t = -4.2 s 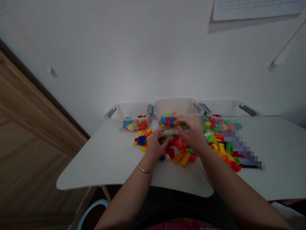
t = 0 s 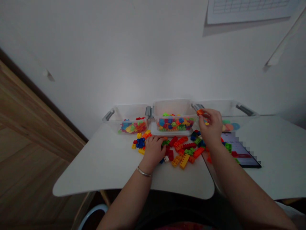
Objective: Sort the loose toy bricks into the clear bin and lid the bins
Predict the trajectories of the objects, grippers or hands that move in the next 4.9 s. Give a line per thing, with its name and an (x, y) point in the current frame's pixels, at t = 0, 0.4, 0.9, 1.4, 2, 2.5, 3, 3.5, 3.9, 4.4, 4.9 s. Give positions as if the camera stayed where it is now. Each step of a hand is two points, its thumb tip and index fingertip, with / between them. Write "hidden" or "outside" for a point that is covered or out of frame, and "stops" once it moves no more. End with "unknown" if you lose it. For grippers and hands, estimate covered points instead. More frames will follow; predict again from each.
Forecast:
small white toy piece: hidden hidden hidden (201, 136) (196, 136) (191, 134) (198, 125) (186, 111) (186, 113) (186, 116) (186, 116)
right hand: (201, 117)/(200, 111) (191, 118)/(187, 114) (201, 124)/(200, 119) (199, 137)/(202, 133) (196, 135)/(197, 133) (194, 135)/(192, 135) (199, 131)/(200, 129) (190, 114)/(187, 114) (187, 118)/(185, 116) (199, 136)/(197, 133) (199, 144)/(196, 141)

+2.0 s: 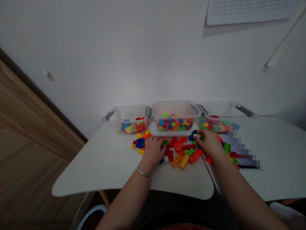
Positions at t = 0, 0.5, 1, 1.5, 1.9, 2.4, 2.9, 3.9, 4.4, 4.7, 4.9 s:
small white toy piece: (196, 136) (190, 134) (198, 125) (185, 111) (185, 114) (185, 117) stops
light blue toy piece: hidden hidden (198, 145) (198, 145) (198, 145) (198, 145) (198, 144) (186, 112) hidden hidden hidden
right hand: (195, 136)/(197, 134) (194, 136)/(192, 136) (199, 131)/(200, 130) (190, 114)/(187, 114) (187, 119)/(185, 116) (198, 136)/(196, 133) (198, 144)/(195, 141) (187, 115)/(188, 109) (189, 120)/(187, 115) (198, 134)/(196, 133) (203, 146)/(199, 146)

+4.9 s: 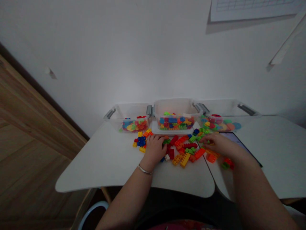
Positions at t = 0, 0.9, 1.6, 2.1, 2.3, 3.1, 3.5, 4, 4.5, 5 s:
small lime green toy piece: hidden hidden hidden (181, 142) (176, 145) (141, 114) hidden hidden hidden hidden
left hand: (166, 145)/(168, 139) (166, 144)/(168, 139) (166, 144)/(168, 139) (172, 142)/(173, 141) (176, 148)/(175, 146) (140, 116)/(139, 116) (136, 116)/(135, 114) (146, 119)/(143, 113) (159, 136)/(161, 133) (168, 144)/(170, 140)
right hand: (204, 144)/(200, 145) (195, 141)/(195, 141) (200, 147)/(199, 145) (182, 144)/(181, 140) (177, 148)/(175, 144) (182, 147)/(179, 145) (182, 147)/(179, 145) (183, 147)/(179, 146) (183, 147)/(179, 146) (199, 136)/(200, 131)

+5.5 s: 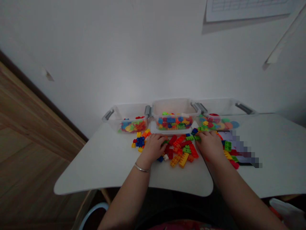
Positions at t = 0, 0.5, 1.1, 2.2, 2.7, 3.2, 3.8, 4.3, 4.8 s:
lime green toy piece: (197, 138) (197, 137) (201, 124) hidden hidden hidden hidden hidden hidden
dark blue toy piece: (195, 132) (195, 132) (195, 132) (195, 132) (195, 131) (196, 133) (201, 125) (192, 109) hidden
left hand: (166, 144)/(168, 141) (166, 144)/(169, 141) (166, 145)/(170, 145) stops
right hand: (197, 139)/(197, 135) (199, 137)/(197, 135) (200, 127)/(203, 124) (200, 118)/(200, 116) (195, 134)/(196, 127) (195, 135)/(195, 132) (197, 127)/(202, 122) (191, 113)/(190, 107) (181, 120)/(180, 109)

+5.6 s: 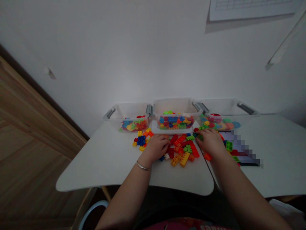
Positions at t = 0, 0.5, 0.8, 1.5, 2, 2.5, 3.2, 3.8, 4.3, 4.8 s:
teal toy piece: (196, 135) (195, 135) (194, 134) (194, 107) hidden hidden hidden hidden hidden hidden
small dark red brick: (196, 130) (196, 130) (196, 130) (196, 130) (196, 130) (196, 130) (196, 130) (191, 128) (175, 136) hidden
left hand: (168, 145)/(171, 146) (168, 144)/(171, 146) (168, 144)/(171, 146) (168, 145)/(171, 146) (168, 145)/(170, 146) (167, 146)/(171, 147) (168, 145)/(171, 147) (168, 145)/(171, 146) (166, 144)/(170, 140) (167, 144)/(170, 140)
right hand: (197, 137)/(197, 133) (196, 138)/(194, 133) (195, 135)/(196, 132) (193, 111)/(197, 108) (194, 112)/(192, 110) (198, 131)/(201, 128) (194, 131)/(195, 128) (192, 131)/(192, 128) (178, 138)/(173, 133) (197, 137)/(198, 131)

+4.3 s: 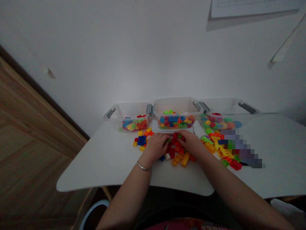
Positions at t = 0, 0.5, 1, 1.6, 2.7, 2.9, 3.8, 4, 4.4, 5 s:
knobbly yellow toy piece: hidden hidden hidden hidden hidden hidden (203, 111) (195, 108) (184, 112) (184, 112)
yellow rectangular brick: hidden hidden hidden hidden (175, 143) (175, 143) (173, 140) (173, 140) (173, 140) (172, 137)
left hand: (167, 144)/(170, 140) (167, 144)/(171, 140) (167, 144)/(171, 142) (168, 144)/(170, 143) (174, 146)/(176, 140) (174, 145)/(176, 140) (172, 143)/(171, 137) (172, 144)/(171, 138) (173, 144)/(171, 138) (169, 141)/(169, 135)
right hand: (179, 138)/(174, 133) (198, 137)/(199, 131) (199, 139)/(198, 134) (203, 140)/(203, 136) (177, 146)/(176, 144) (178, 146)/(179, 144) (201, 110)/(208, 109) (193, 108)/(198, 105) (190, 110)/(186, 110) (186, 128)/(185, 121)

